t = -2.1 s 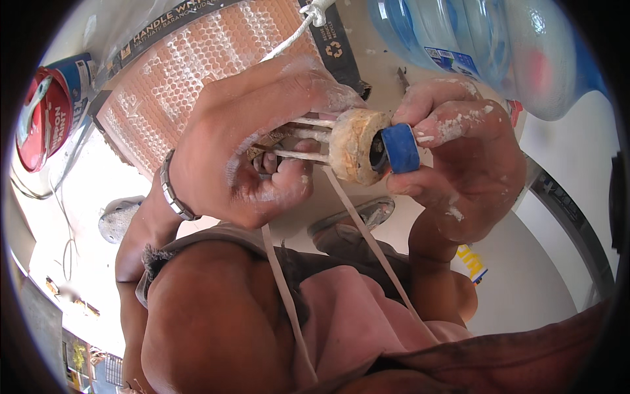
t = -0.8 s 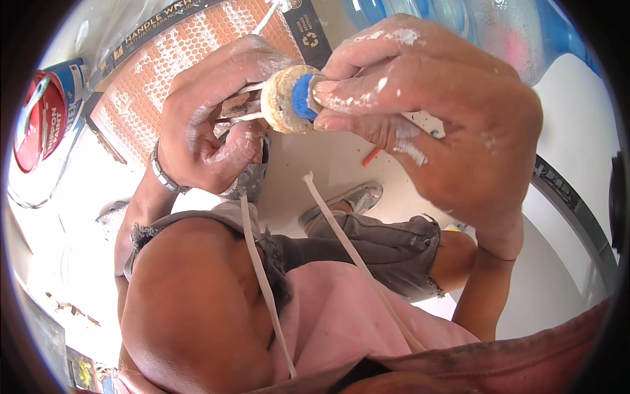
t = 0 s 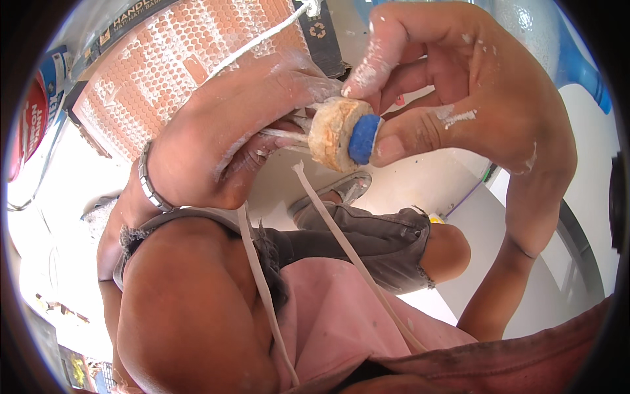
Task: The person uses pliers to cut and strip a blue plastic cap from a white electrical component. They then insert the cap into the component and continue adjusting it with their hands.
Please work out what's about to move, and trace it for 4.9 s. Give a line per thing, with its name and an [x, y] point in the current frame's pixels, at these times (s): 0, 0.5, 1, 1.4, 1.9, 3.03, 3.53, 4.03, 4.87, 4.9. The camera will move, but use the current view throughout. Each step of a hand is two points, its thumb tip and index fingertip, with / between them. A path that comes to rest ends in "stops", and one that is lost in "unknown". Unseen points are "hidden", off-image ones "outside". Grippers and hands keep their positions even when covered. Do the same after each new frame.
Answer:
paint roller frame with white handle: [323, 132] [290, 123] [282, 35] [267, 45] [278, 45] [193, 117] [198, 101] [177, 116] [168, 122] [170, 122]
blue plastic cap: [364, 139] [334, 140] [375, 35] [432, 61] [405, 38] [239, 71] [222, 77] [208, 83] [97, 171] [100, 172]
left hand: [313, 138]/[324, 102] [254, 119]/[315, 89] [266, 62]/[292, 17] [252, 71]/[280, 26] [253, 72]/[296, 26] [183, 132]/[166, 104] [184, 101]/[176, 84] [185, 107]/[168, 89] [158, 132]/[144, 113] [159, 132]/[144, 112]
right hand: [394, 100]/[358, 81] [386, 117]/[356, 84] [415, 68]/[408, 27] [474, 61]/[425, 70] [447, 58]/[398, 22] [262, 115]/[286, 29] unknown

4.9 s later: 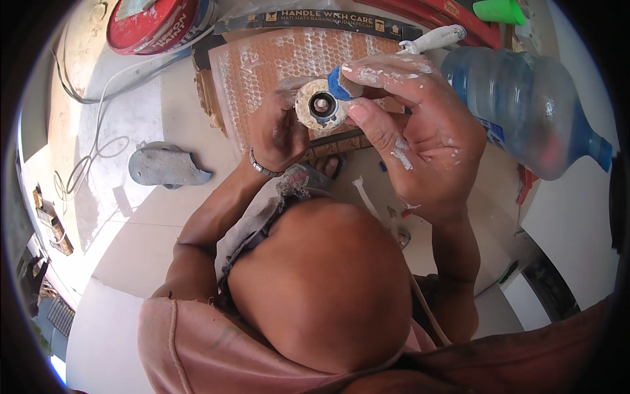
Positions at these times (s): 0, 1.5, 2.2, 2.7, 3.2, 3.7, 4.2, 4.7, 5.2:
paint roller frame with white handle: [315, 106] [326, 138] [401, 245] [384, 220] [389, 226] [374, 189] [387, 224] [378, 199] [382, 196]
blue plastic cap: [343, 84] hidden hidden hidden hidden hidden hidden hidden [435, 248]
left hand: [295, 110]/[309, 87] [347, 167]/[358, 106] [388, 244]/[414, 238] [389, 228]/[411, 234] [398, 219]/[411, 223] [435, 178]/[432, 177] [460, 173]/[452, 184] [453, 162]/[443, 170] [451, 160]/[443, 171]
right hand: [358, 107]/[354, 68] outside/[423, 0] [452, 121]/[465, 118] [440, 145]/[453, 145] [458, 161]/[465, 164] [471, 163]/[475, 165] [474, 171]/[476, 174] [463, 231]/[462, 228] [426, 241]/[444, 251]

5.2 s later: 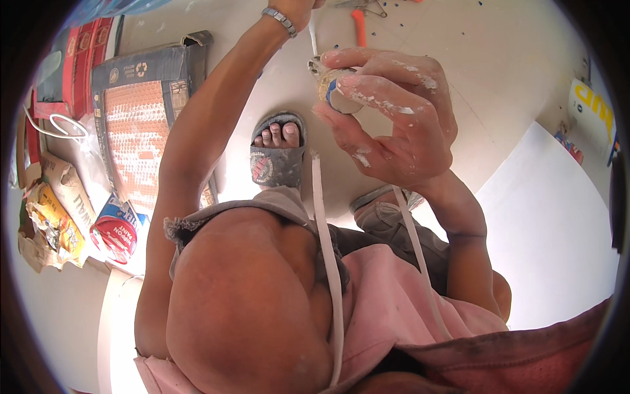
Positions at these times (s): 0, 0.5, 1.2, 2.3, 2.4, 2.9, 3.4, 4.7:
paint roller frame with white handle: [323, 77] [323, 84] [336, 76] [341, 74] [341, 73] [333, 73] [344, 69] [320, 74]
blue plastic cap: [341, 95] [370, 67] [375, 91] [359, 93] [357, 87] [350, 83] [357, 84] [379, 67]
right hand: [319, 106]/[349, 82] [358, 84]/[384, 52] [365, 102]/[385, 74] [346, 104]/[359, 85] [346, 102]/[357, 80] [335, 104]/[356, 75] [352, 104]/[364, 80] [374, 82]/[395, 56]

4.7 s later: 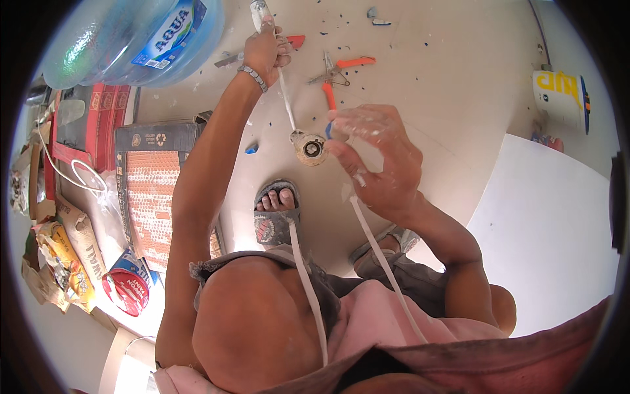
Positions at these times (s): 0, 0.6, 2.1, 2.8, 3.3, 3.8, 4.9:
paint roller frame with white handle: [304, 144] [291, 153] [310, 147] stops
blue plastic cap: [334, 130] [371, 86] [234, 94] [234, 92] [241, 92] [244, 95] [228, 97]
orange-handled snips: [331, 75] [331, 75] [343, 88] [360, 84] [298, 106] [285, 118] [274, 117]
left hand: [275, 20]/[282, 30] [284, 53]/[271, 57] [220, 102]/[234, 88] [217, 100]/[236, 84] [229, 102]/[247, 89] [233, 106]/[250, 91] [230, 109]/[227, 87]
right hand: [333, 142]/[341, 120] [396, 79]/[370, 74] [352, 95]/[364, 82] [374, 100]/[377, 81] [304, 131]/[298, 125] [292, 140]/[302, 139] [278, 147]/[281, 163]

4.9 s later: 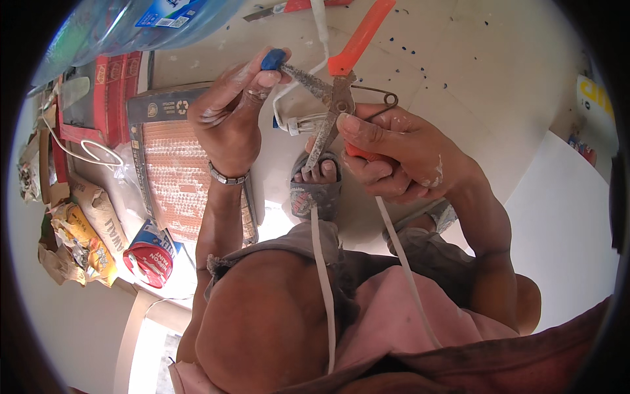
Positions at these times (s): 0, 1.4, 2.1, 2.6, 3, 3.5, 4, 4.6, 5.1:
blue plastic cap: [274, 61] [315, 66] [412, 72] [412, 72] [411, 40] [418, 44] [419, 45] [421, 41] [420, 37]
orange-handled snips: [341, 94] [347, 80] [426, 58] [451, 52] [443, 44] [442, 48] [444, 53] [440, 47] [439, 55]
left hand: [274, 76]/[269, 48] [315, 68]/[317, 62] [389, 77]/[389, 60] [415, 45]/[416, 30] [405, 44]/[408, 26] [414, 48]/[410, 35] [414, 53]/[411, 35] [414, 51]/[413, 41] [372, 22]/[362, 27]
right hand: [340, 130]/[339, 146] [365, 106]/[371, 109] [440, 73]/[450, 76] [470, 71]/[475, 76] [469, 59]/[472, 63] [473, 61]/[468, 61] [456, 63]/[463, 75] [468, 66]/[471, 66] [472, 72]/[469, 65]

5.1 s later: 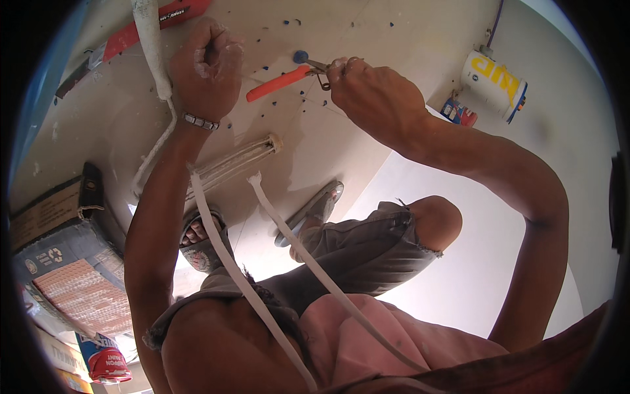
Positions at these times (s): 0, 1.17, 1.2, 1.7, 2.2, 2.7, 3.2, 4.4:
blue plastic cap: [300, 57] [279, 92] [276, 104] [254, 230] [267, 262] [282, 275] [272, 261] [253, 257]
orange-handled snips: [317, 69] [351, 140] [351, 153] [318, 207] [332, 235] [346, 249] [327, 234] [311, 232]
left hand: [236, 41]/[221, 52] [282, 105]/[286, 60] [278, 118]/[283, 70] [207, 201]/[236, 224] [231, 225]/[229, 262] [255, 235]/[240, 278] [255, 256]/[235, 253] [238, 250]/[218, 254]
right hand: [358, 89]/[354, 79] [366, 157]/[369, 172] [368, 168]/[370, 183] [377, 209]/[353, 198] [390, 227]/[363, 230] [402, 236]/[380, 245] [351, 258]/[341, 240] [347, 247]/[330, 223]

